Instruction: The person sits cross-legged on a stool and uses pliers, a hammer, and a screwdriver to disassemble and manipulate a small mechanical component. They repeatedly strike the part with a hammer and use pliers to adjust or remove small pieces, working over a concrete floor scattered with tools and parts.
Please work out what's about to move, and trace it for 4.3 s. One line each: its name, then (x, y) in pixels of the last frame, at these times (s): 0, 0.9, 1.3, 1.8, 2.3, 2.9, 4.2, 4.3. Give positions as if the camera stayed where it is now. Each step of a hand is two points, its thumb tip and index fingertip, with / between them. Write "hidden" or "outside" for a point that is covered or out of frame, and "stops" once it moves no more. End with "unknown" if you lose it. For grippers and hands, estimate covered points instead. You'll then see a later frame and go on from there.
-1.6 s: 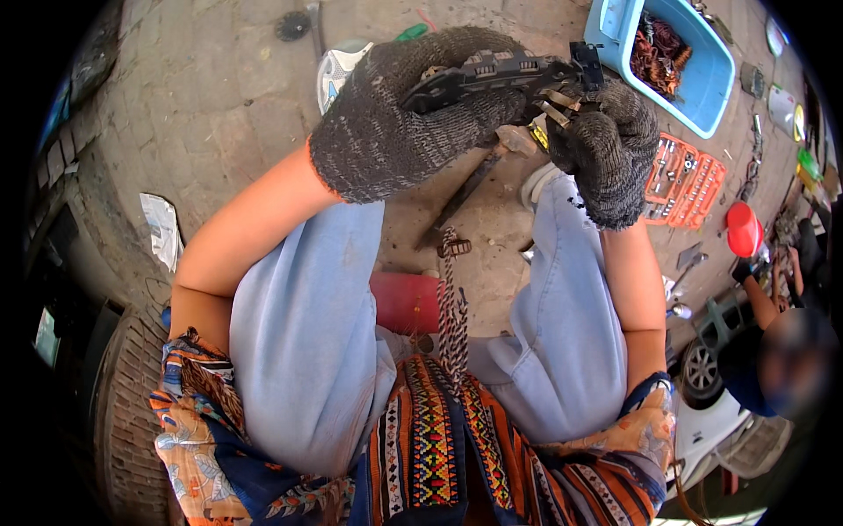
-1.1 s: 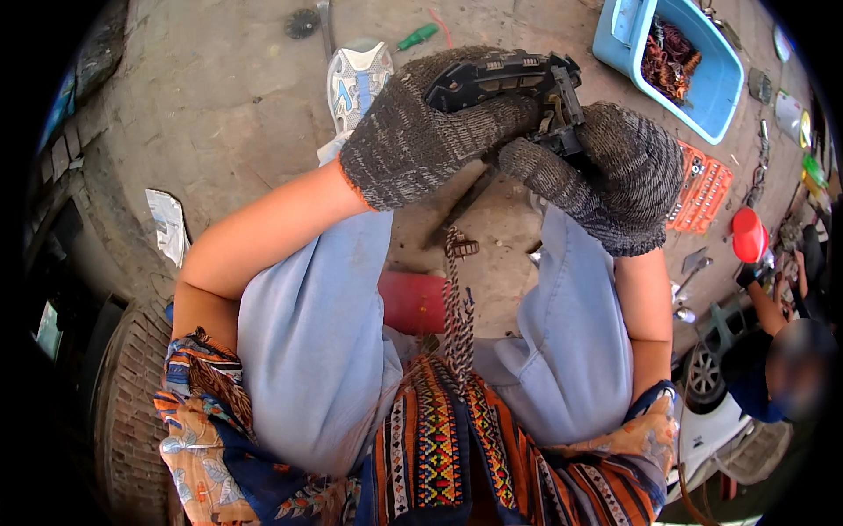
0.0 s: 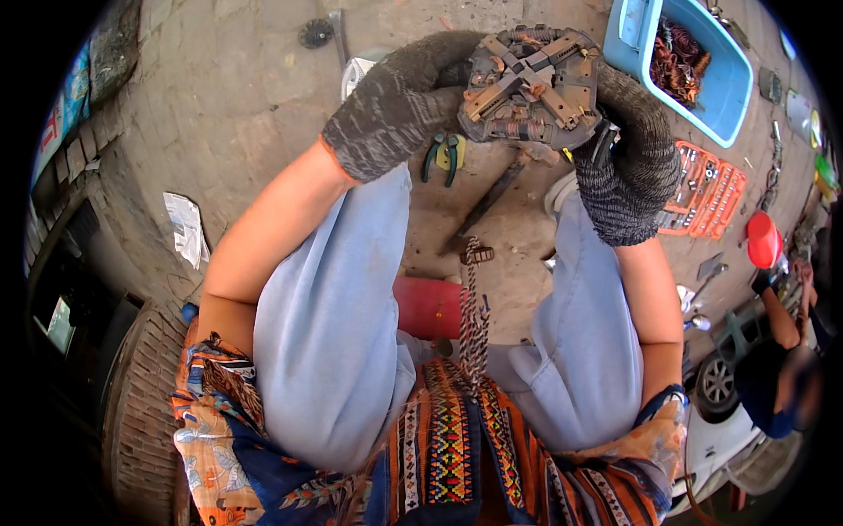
dark plastic mechanical component with metal contacts: (529, 87) (506, 78) (482, 70) (460, 38) (450, 37) (424, 53) (401, 52) (401, 52)
yellow and black screwdriver: (568, 154) (568, 154) (568, 154) (559, 135) (550, 118) (496, 91) (402, 132) (400, 130)
left hand: (476, 90)/(492, 49) (486, 90)/(477, 34) (493, 67)/(498, 31) (469, 40)/(474, 22) (445, 32)/(435, 19) (406, 56)/(399, 48) (423, 129)/(434, 105) (424, 127)/(433, 105)
right hand: (568, 115)/(581, 80) (552, 120)/(568, 80) (558, 85)/(557, 59) (565, 148)/(572, 135) (544, 127)/(553, 101) (492, 101)/(488, 74) (462, 151)/(462, 130) (473, 156)/(474, 140)

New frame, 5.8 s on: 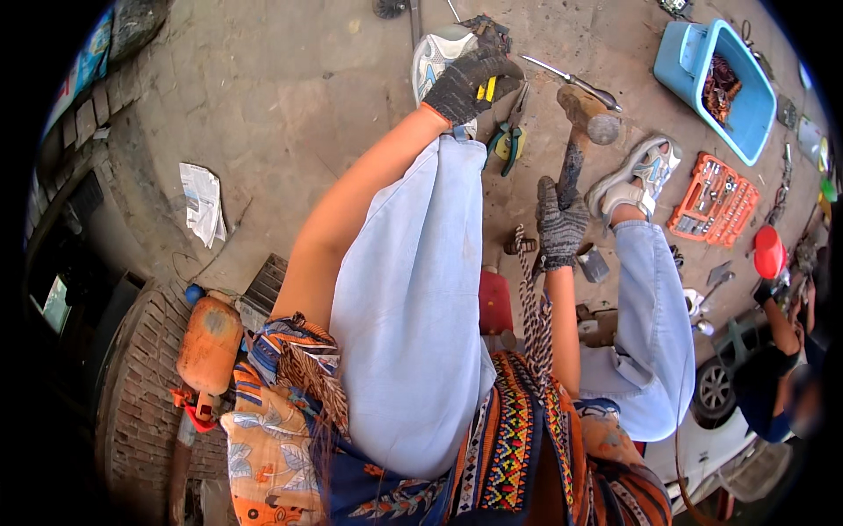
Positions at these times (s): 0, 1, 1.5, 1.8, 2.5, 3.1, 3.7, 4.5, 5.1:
dark plastic mechanical component with metal contacts: (489, 34) (489, 34) (489, 34) (489, 34) (489, 34) (503, 33) (503, 40) (499, 39) (514, 41)
yellow and black screwdriver: (486, 89) (501, 80) (508, 76) (504, 78) (488, 17) (481, 17) (484, 25) (460, 11) (477, 26)
rusty hammer: (578, 142) (509, 117) (535, 137) (541, 205) (578, 163) (559, 201) (559, 201) (559, 201) hidden
left hand: (506, 85)/(518, 73) (518, 86)/(533, 72) (519, 76)/(532, 67) (523, 72)/(535, 66) (488, 10)/(489, 2) (484, 26)/(494, 21) (488, 30)/(501, 24) (491, 17)/outside (506, 31)/(507, 23)
right hand: (541, 183)/(545, 194) (507, 178)/(515, 181) (520, 175)/(526, 177) (516, 194)/(523, 191) (554, 184)/(559, 199) (515, 50)/(517, 45) (507, 52)/(516, 33) (511, 42)/(513, 26) (572, 97)/(595, 94)

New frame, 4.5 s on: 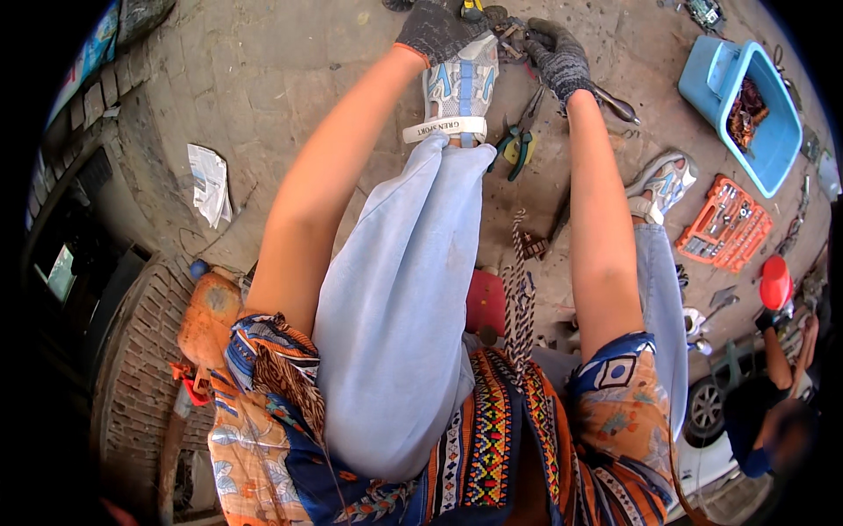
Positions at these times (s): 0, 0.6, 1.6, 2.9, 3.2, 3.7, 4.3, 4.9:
yellow and black screwdriver: (472, 8) (489, 25) (483, 63) (471, 20) outside (514, 30) (519, 38) (529, 39)
rusty hammer: (562, 213) hidden (584, 163) (469, 138) (595, 150) (569, 144) (565, 189) (565, 189)
green-handled long-nose pliers: (520, 134) (520, 134) (520, 134) (520, 134) (520, 134) (520, 134) (523, 136) (499, 120)
left hand: (504, 16)/outside (520, 32)/(521, 23) (509, 58)/(520, 45) (508, 18)/(510, 12) (522, 4)/outside (517, 22)/(535, 5) (506, 32)/(527, 27) (512, 40)/(530, 36)
right hand: (528, 41)/(531, 25) (587, 104)/(611, 103) (562, 187)/(558, 189) (486, 203)/(504, 197) (564, 191)/(553, 203) (558, 183)/(559, 198) (524, 162)/(544, 155) (528, 136)/(542, 124)

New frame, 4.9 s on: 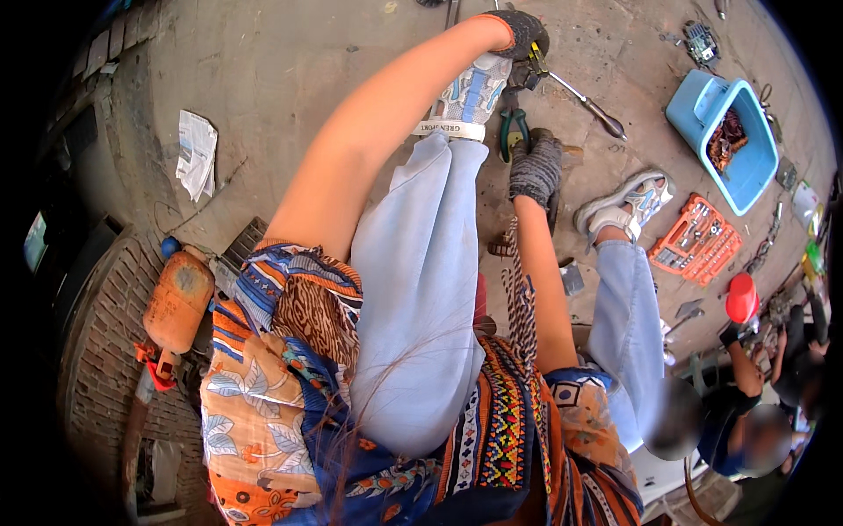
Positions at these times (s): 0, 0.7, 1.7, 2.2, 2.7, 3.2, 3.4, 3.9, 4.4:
dark plastic mechanical component with metal contacts: (524, 74) (524, 74) (524, 74) (524, 74) (530, 61) stops
yellow and black screwdriver: (536, 54) (536, 23) (484, 38) (486, 42) (482, 32) (481, 33) (481, 36) (492, 62) (495, 75)
green-handled long-nose pliers: (512, 121) (553, 75) (554, 61) stops
left hand: (520, 52)/(537, 51) (536, 23)/(536, 12) (512, 48)/(514, 42) (510, 48)/(511, 42) (510, 40)/(511, 35) (510, 41)/(509, 34) (509, 43)/(507, 37) (520, 68)/(518, 57) (514, 80)/(521, 66)
right hand: (525, 142)/(538, 132) (581, 79)/(584, 67) (564, 107)/(576, 97) (560, 94)/(570, 85) (517, 69)/(538, 77) (519, 64)/(531, 77) (517, 60)/(529, 74) (553, 151)/(570, 155) (542, 203)/(554, 190)

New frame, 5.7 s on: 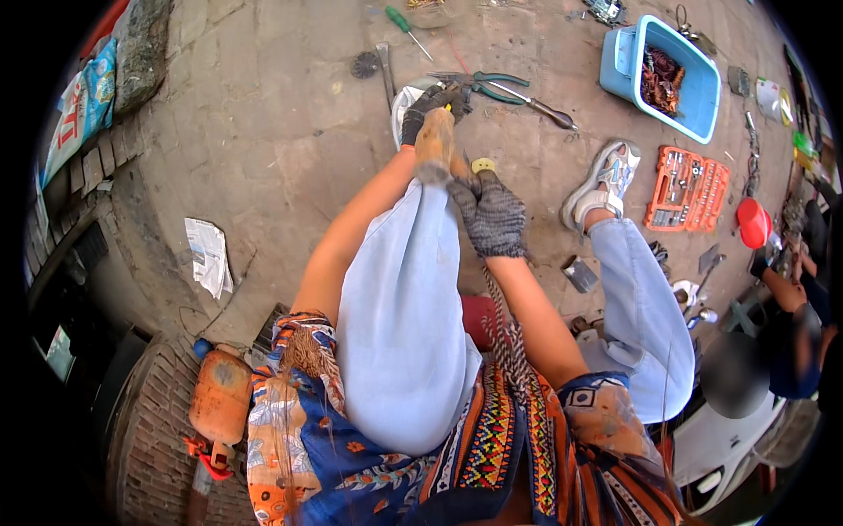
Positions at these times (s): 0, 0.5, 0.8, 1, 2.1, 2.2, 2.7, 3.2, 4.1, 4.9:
dark plastic mechanical component with metal contacts: (457, 92) (457, 92) (457, 92) (457, 92) (541, 120) (548, 122) (486, 76) (478, 131) (470, 139) (467, 140)
yellow and black screwdriver: hidden (406, 106) (480, 167) (531, 183) stops
rusty hammer: (439, 151) (520, 182) (545, 195) (541, 193) hidden hidden hidden (560, 183) stops
left hand: (445, 103)/(451, 100) (433, 98)/(437, 92) (476, 160)/(495, 149) (475, 126)/(491, 115) (505, 117)/(525, 80) (509, 119)/(524, 72) (465, 52)/(459, 37) (461, 104)/(476, 74) (446, 119)/(465, 89) (450, 96)/(456, 98)
right hand: (444, 198)/(471, 193) (512, 206)/(522, 216) (537, 219)/(550, 220) (533, 221)/(544, 218) (530, 133)/(555, 116) (531, 138)/(557, 122) (539, 109)/(539, 83) (484, 143)/(490, 102) (483, 145)/(494, 108) (477, 147)/(495, 114)

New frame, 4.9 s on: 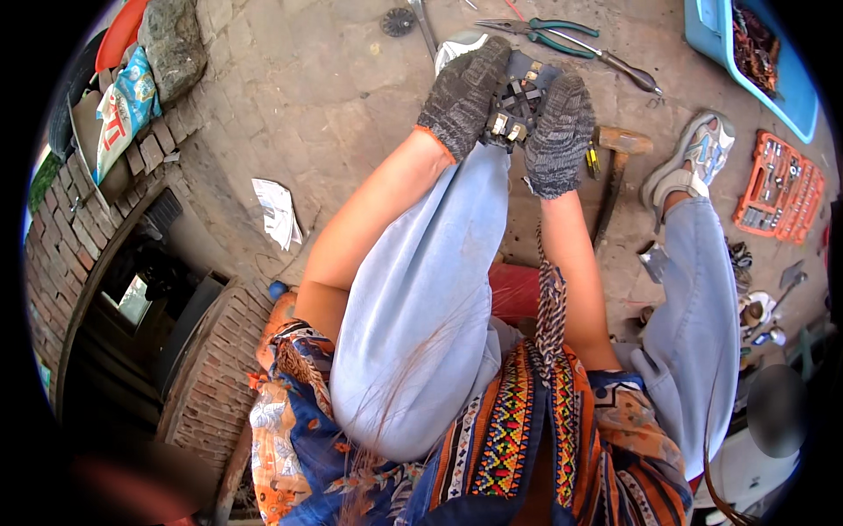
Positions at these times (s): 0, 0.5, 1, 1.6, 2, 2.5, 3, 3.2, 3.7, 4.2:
dark plastic mechanical component with metal contacts: (519, 101) (524, 100) (513, 80) (504, 57) (514, 54) (509, 61) (496, 69) (496, 62) (438, 34) (447, 27)
left hand: (492, 49)/(505, 50) (495, 49)/(515, 53) (470, 47)/(481, 45) (490, 30)/(487, 33) (502, 29)/(503, 34) (508, 53)/(494, 43) (506, 58)/(487, 52) (489, 46)/(476, 40) (442, 28)/(434, 18) (438, 31)/(428, 20)
right hand: (535, 108)/(552, 70) (535, 100)/(561, 64) (538, 76)/(540, 70) (555, 75)/(566, 62) (507, 91)/(529, 72) (496, 100)/(519, 86) (481, 103)/(503, 87) (495, 91)/(520, 71) (589, 134)/(599, 134) (561, 52)/(567, 32)

